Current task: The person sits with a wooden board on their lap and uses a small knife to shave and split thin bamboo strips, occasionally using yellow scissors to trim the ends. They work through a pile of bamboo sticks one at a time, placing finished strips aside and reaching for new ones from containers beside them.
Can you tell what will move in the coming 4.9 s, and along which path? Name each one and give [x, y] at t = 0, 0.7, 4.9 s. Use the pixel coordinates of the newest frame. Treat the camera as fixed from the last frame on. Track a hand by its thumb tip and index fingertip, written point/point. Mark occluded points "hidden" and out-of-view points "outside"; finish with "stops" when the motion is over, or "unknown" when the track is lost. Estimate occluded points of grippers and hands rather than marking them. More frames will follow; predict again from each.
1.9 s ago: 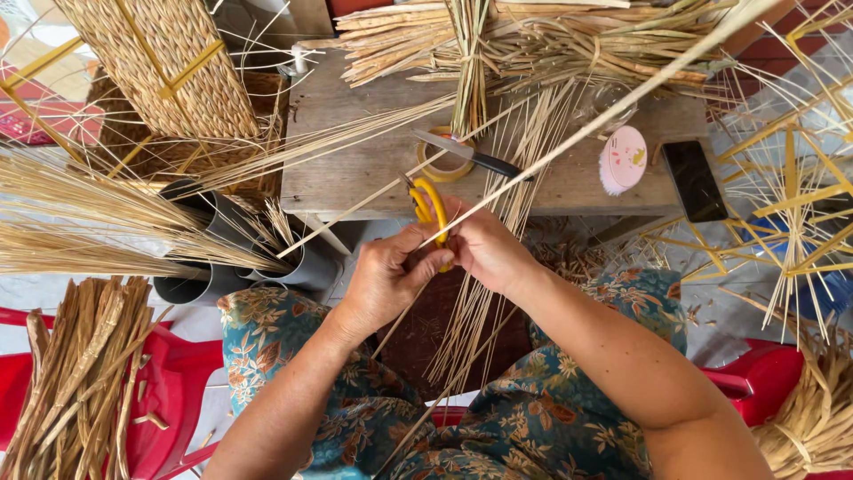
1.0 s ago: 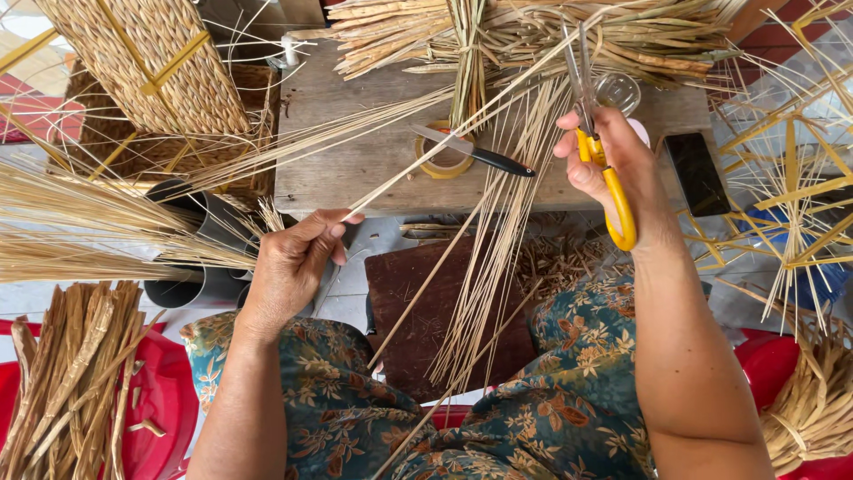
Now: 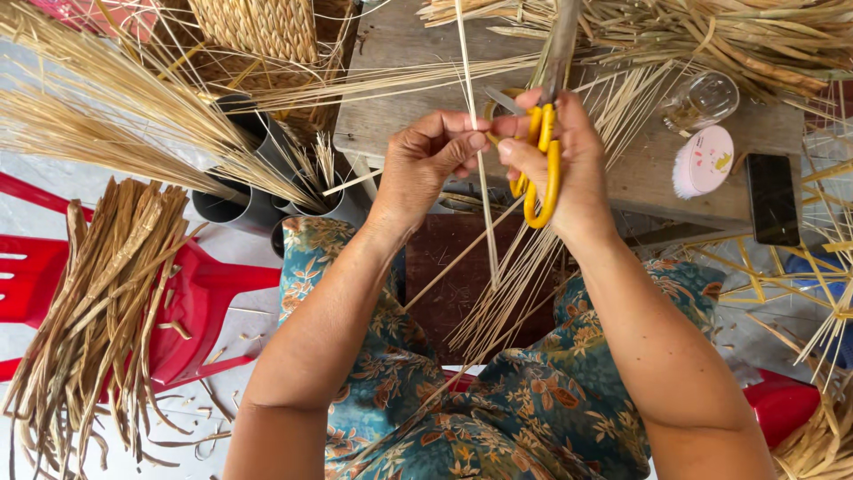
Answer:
yellow-handled scissors: [546, 123] [509, 158] hidden
left hand: [477, 139]/[484, 128] [471, 130]/[472, 133] [279, 178]/[277, 172]
right hand: [506, 144]/[524, 103] [480, 185]/[491, 149] unknown

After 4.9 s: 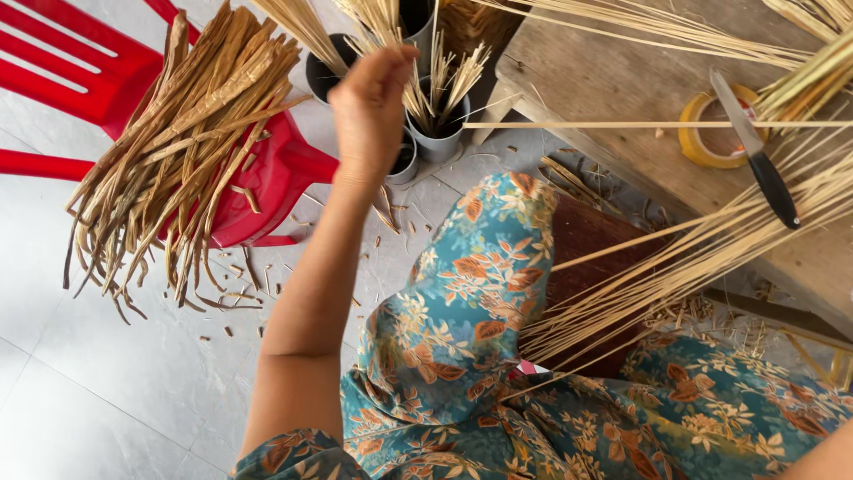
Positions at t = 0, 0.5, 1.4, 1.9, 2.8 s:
yellow-handled scissors: hidden hidden outside [807, 261] [818, 243]
left hand: [408, 63]/[409, 55] [443, 119]/[439, 100] [611, 135]/[605, 127] [563, 208]/[556, 195] [571, 226]/[558, 223]

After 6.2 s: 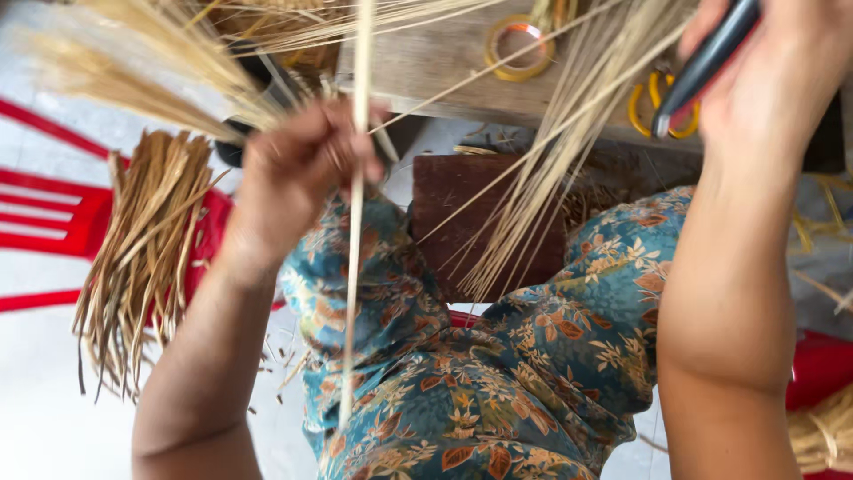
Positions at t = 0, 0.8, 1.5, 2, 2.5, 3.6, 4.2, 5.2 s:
black-handled knife: [713, 56] [602, 223] [550, 247] [509, 316] [458, 350] [466, 370] stops
long flat bamboo strip: [357, 187] [275, 256] [361, 320] [326, 327] [331, 319] [319, 288] [332, 287] [334, 295]
left hand: [361, 139]/[376, 119] [115, 269]/[158, 283] [424, 289]/[449, 262] [400, 298]/[405, 283] [405, 309]/[396, 295] [415, 336]/[398, 326] [425, 340]/[418, 323] [417, 330]/[420, 313]
right hand: outside [571, 255]/[574, 243] [521, 261]/[512, 209] [529, 339]/[477, 233] [470, 355]/[438, 271] [482, 377]/[445, 304] [488, 378]/[453, 305] [486, 368]/[443, 303]

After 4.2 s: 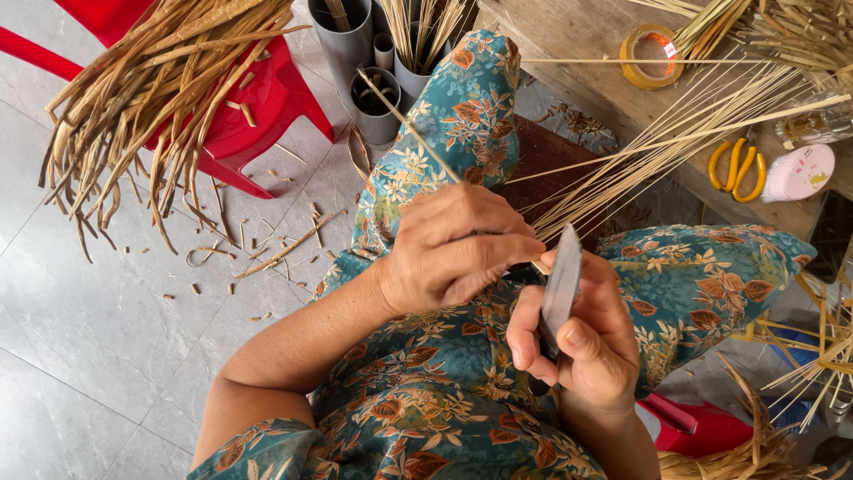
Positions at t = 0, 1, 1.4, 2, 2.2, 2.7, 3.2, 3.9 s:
long flat bamboo strip: [453, 176] [447, 186] [440, 188] [443, 185] [441, 178] [445, 181] [440, 183] [438, 196]
right hand: [577, 323]/[551, 248] [578, 314]/[545, 241] [576, 315]/[540, 252] [573, 316]/[540, 263] [579, 317]/[545, 265] [580, 316]/[552, 272] [579, 314]/[558, 270] [578, 304]/[556, 263]

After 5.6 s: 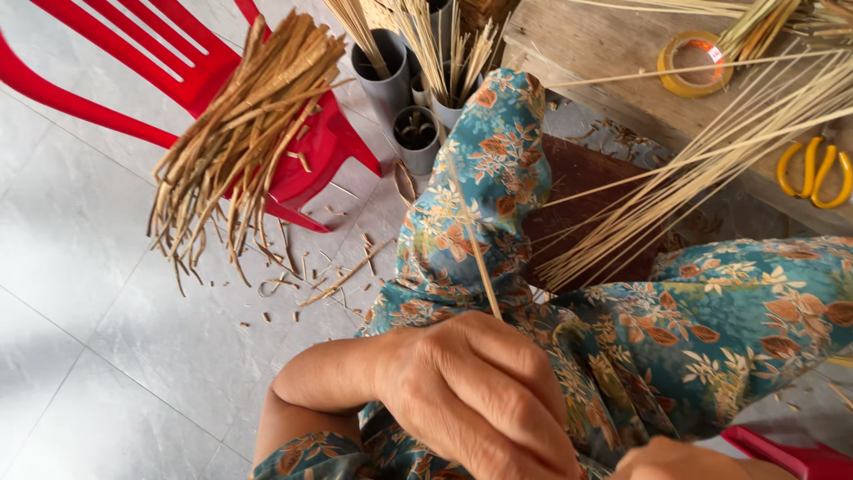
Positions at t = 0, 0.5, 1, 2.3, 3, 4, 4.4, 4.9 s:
black-handled knife: hidden hidden hidden [693, 365] [673, 308] [706, 280] [680, 258] [734, 250]
long flat bamboo strip: [482, 273] [468, 272] [416, 326] [623, 339] [642, 255] [678, 209] [695, 221] [720, 194]
left hand: [517, 468]/outside [503, 432]/[516, 466] [500, 477]/[518, 465] [538, 307]/[531, 299] [619, 262]/[605, 258] [649, 212]/[642, 209] [604, 203]/[601, 203] [640, 185]/[638, 183]

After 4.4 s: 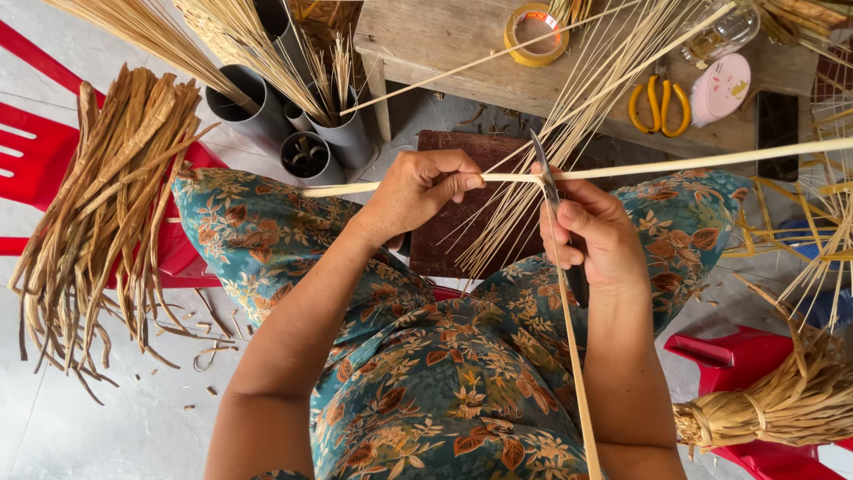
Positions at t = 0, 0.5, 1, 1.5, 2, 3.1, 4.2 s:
black-handled knife: [557, 213] [599, 193] [550, 200] [554, 199] [552, 192] [556, 187] [542, 189]
long flat bamboo strip: [560, 176] [575, 146] [573, 144] [580, 138] [588, 128] [615, 112] [606, 117]
left hand: [482, 181]/[481, 181] [510, 155]/[510, 154] [484, 159]/[486, 162] [520, 150]/[520, 153] [498, 147]/[499, 153] [510, 149]/[513, 154] [500, 153]/[503, 158]
right hand: [571, 207]/[541, 171] [604, 182]/[582, 133] [558, 182]/[542, 154] [557, 176]/[543, 143] [553, 168]/[539, 145] [553, 160]/[536, 140] [537, 162]/[522, 145]

